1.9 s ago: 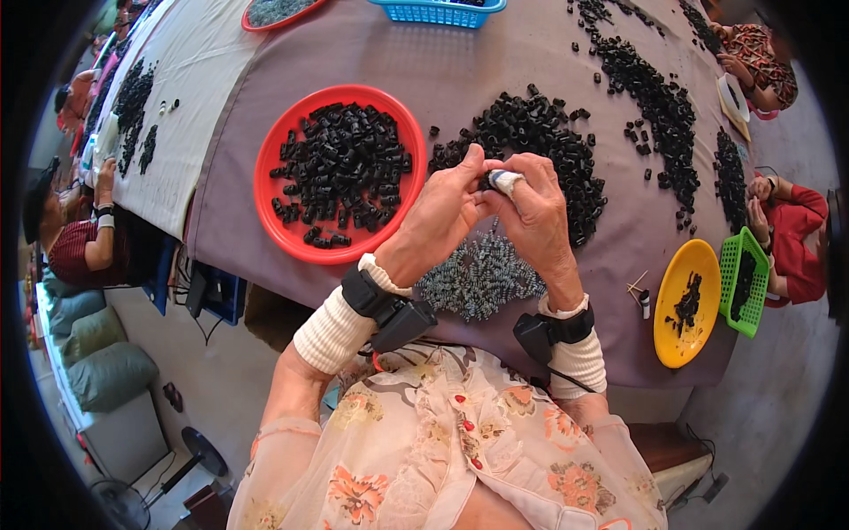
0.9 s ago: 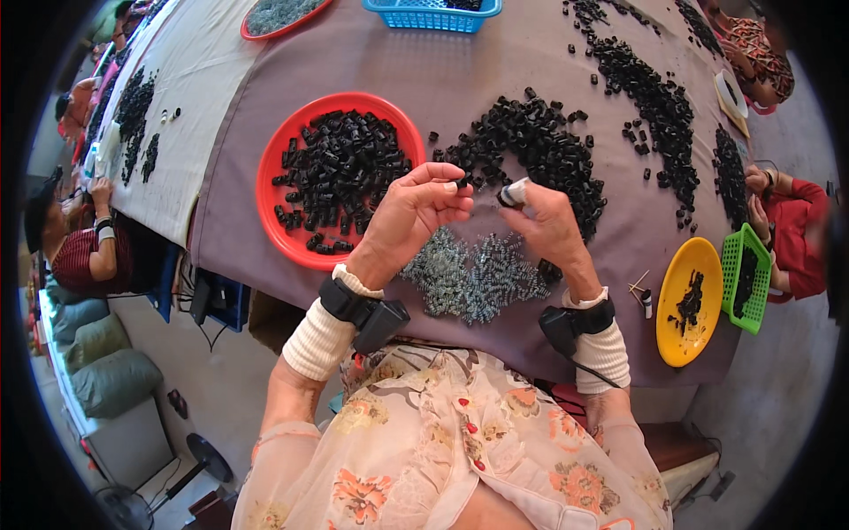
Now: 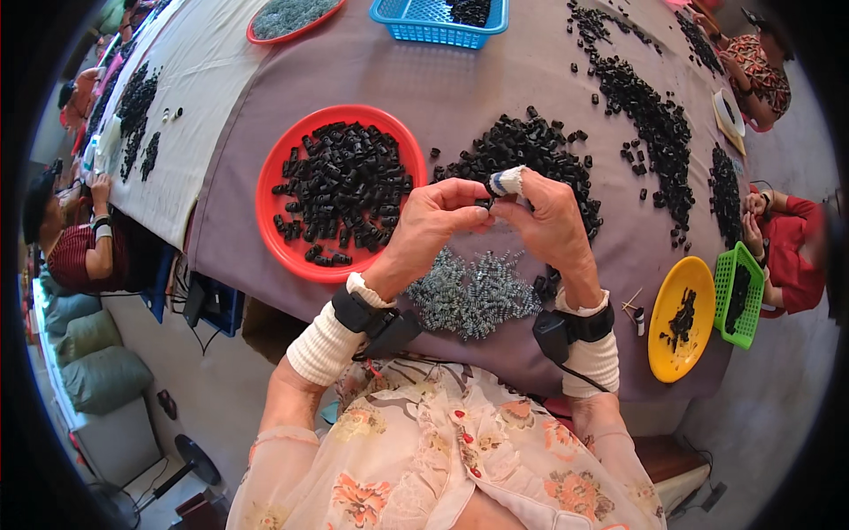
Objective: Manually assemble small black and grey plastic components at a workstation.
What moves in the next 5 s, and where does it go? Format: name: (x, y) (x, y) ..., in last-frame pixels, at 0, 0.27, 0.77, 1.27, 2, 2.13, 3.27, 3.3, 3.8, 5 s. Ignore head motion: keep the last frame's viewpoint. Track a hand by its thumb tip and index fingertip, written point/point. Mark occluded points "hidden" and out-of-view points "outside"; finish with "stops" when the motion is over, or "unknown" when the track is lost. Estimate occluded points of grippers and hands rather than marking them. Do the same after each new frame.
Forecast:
small black plastic part: (483, 204) (482, 207) (486, 209) (484, 205) (453, 190) (458, 190) (486, 191) (486, 191) (490, 193) (490, 197)
left hand: (481, 210)/(486, 191) (482, 219)/(486, 198) (481, 219)/(486, 202) (484, 213)/(486, 199) (453, 193)/(452, 184) (459, 196)/(457, 185) (488, 198)/(491, 183) (487, 199)/(490, 183) (489, 201)/(490, 185) (485, 206)/(492, 189)
right hand: (499, 208)/(500, 189) (498, 209)/(497, 186) (494, 210)/(494, 183) (495, 203)/(492, 190) (505, 204)/(513, 194) (508, 202)/(517, 193) (504, 200)/(516, 183) (504, 200)/(515, 183) (505, 200)/(513, 188) (504, 205)/(510, 189)

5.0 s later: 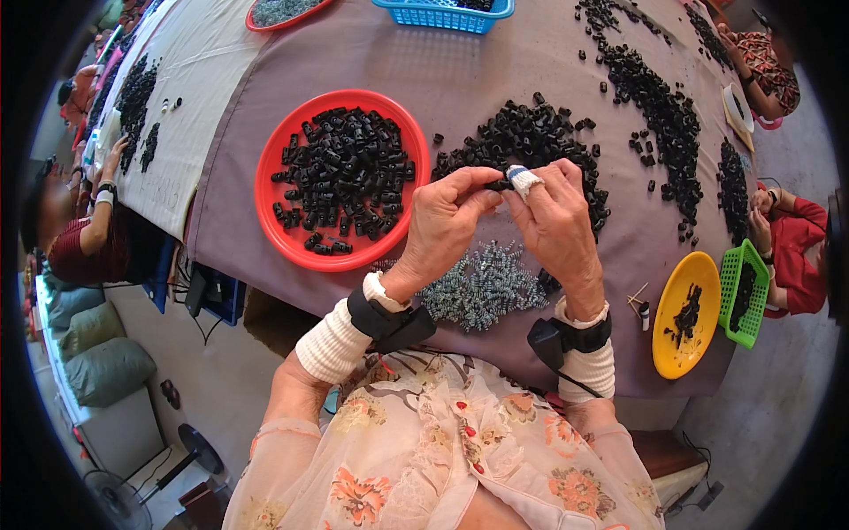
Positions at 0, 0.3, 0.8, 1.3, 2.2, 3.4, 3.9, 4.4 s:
left hand: (490, 194)/(497, 177) (490, 195)/(497, 175) (489, 195)/(495, 175) (485, 199)/(493, 181) (481, 207)/(488, 192) (474, 188)/(491, 201) (476, 187)/(492, 200) (427, 182)/(447, 189)
right hand: (509, 194)/(515, 178) (514, 193)/(520, 178) (506, 194)/(515, 181) (506, 198)/(511, 189) (505, 210)/(508, 206) (481, 205)/(502, 199) (482, 205)/(502, 199) (533, 194)/(546, 186)

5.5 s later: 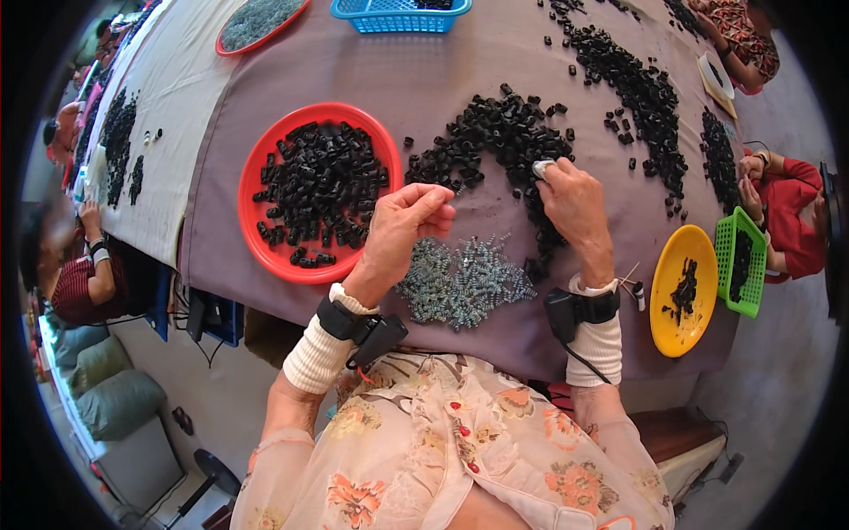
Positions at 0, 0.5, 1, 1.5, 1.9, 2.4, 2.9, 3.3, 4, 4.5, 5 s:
small black plastic part: hidden hidden (496, 194) (467, 205) (438, 207) (437, 198) (458, 203) (472, 225) (464, 205) (449, 175) (461, 161)
small black plastic part: hidden hidden hidden hidden hidden hidden hidden hidden hidden (487, 177) (473, 162)
right hand: (542, 181)/(542, 176) (535, 178)/(539, 173) (498, 197)/(503, 184) (478, 217)/(488, 210) (470, 191)/(471, 189) (493, 185)/(489, 174) (474, 204)/(476, 186) (487, 223)/(487, 211) (499, 181)/(505, 175) (490, 185)/(500, 178) (476, 173)/(483, 163)

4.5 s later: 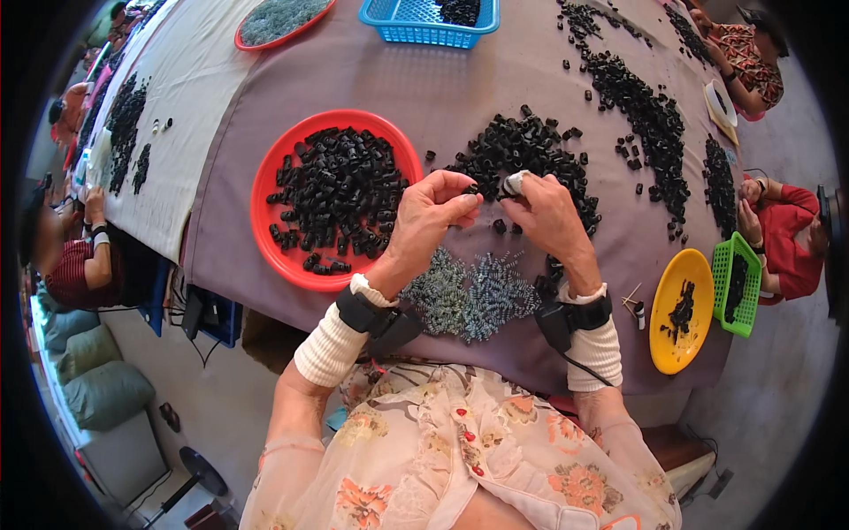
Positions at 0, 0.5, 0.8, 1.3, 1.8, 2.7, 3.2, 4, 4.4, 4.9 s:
small black plastic part: (471, 191) (486, 178) (489, 174) (495, 174) (498, 175) (499, 187) (495, 192) (491, 193) (488, 196) (496, 190)
small black plastic part: (505, 195) (497, 180) (514, 177) (508, 173) (510, 175) (510, 187) (504, 190) stops
left hand: (472, 195)/(473, 184) (482, 182)/(487, 172) (487, 181)/(491, 168) (494, 181)/(498, 166) (497, 186)/(501, 166) (493, 196)/(501, 179) (490, 199)/(499, 184) (483, 203)/(491, 185) (478, 205)/(487, 189) (481, 187)/(492, 185)
right hand: (508, 203)/(518, 197) (500, 191)/(507, 181) (510, 188)/(522, 172) (509, 184)/(520, 170) (513, 184)/(522, 170) (517, 200)/(522, 195) (514, 205)/(517, 201) (512, 207)/(514, 201) (508, 207)/(503, 202) (490, 201)/(504, 186)

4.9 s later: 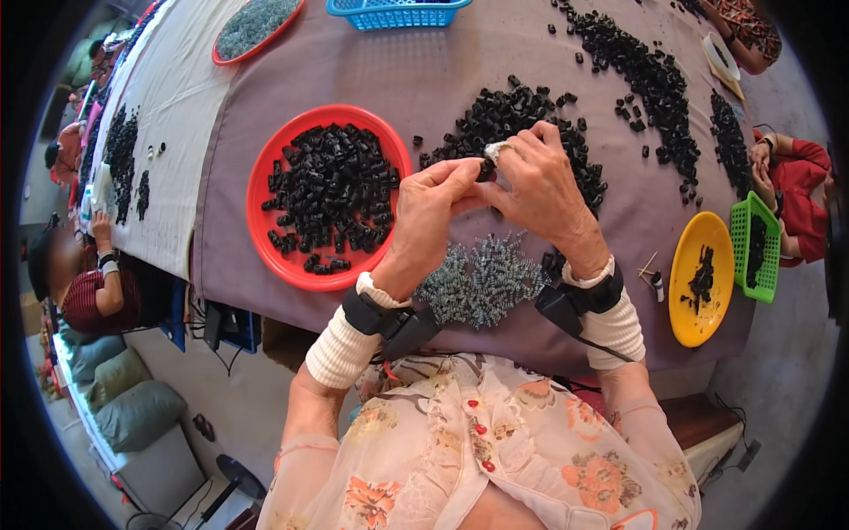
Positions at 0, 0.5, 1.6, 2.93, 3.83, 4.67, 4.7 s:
small black plastic part: hidden hidden hidden (435, 177) (424, 190) (450, 200) (452, 201)
left hand: (469, 169)/(482, 164) (462, 168)/(481, 182) (326, 168)/(353, 173) (412, 169)/(431, 169) (406, 173)/(426, 169) (448, 205)/(453, 186) (450, 206)/(455, 187)
right hand: (482, 182)/(495, 165) (474, 190)/(495, 173) (502, 211)/(503, 194) (525, 204)/(524, 194) (498, 203)/(499, 199) (491, 208)/(492, 199) (492, 204)/(495, 194)

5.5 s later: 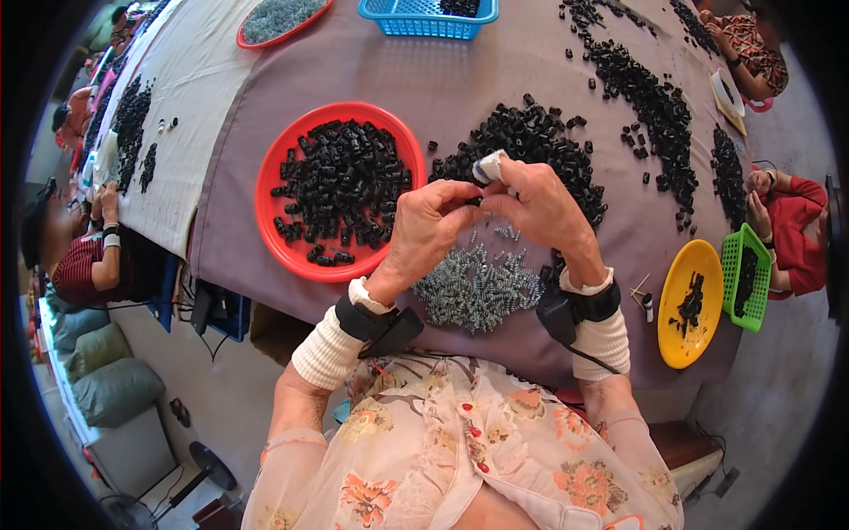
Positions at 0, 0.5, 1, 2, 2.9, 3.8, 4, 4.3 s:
small black plastic part: (472, 200) (465, 177) (457, 177) (476, 155) (465, 140) (480, 146) stops
small black plastic part: hidden hidden hidden (492, 157) (502, 141) (492, 144) stops
left hand: (471, 209)/(474, 191) (469, 186)/(474, 169) (459, 183)/(462, 170) (479, 163)/(480, 149) (469, 145)/(472, 130) (475, 157)/(481, 131) (479, 158)/(484, 134) (478, 162)/(486, 141)
right hand: (485, 202)/(490, 183) (473, 170)/(480, 150) (528, 210)/(524, 204) (497, 166)/(503, 152) (491, 149)/(500, 128) (493, 154)/(502, 139) (496, 154)/(506, 142) (498, 158)/(507, 150)

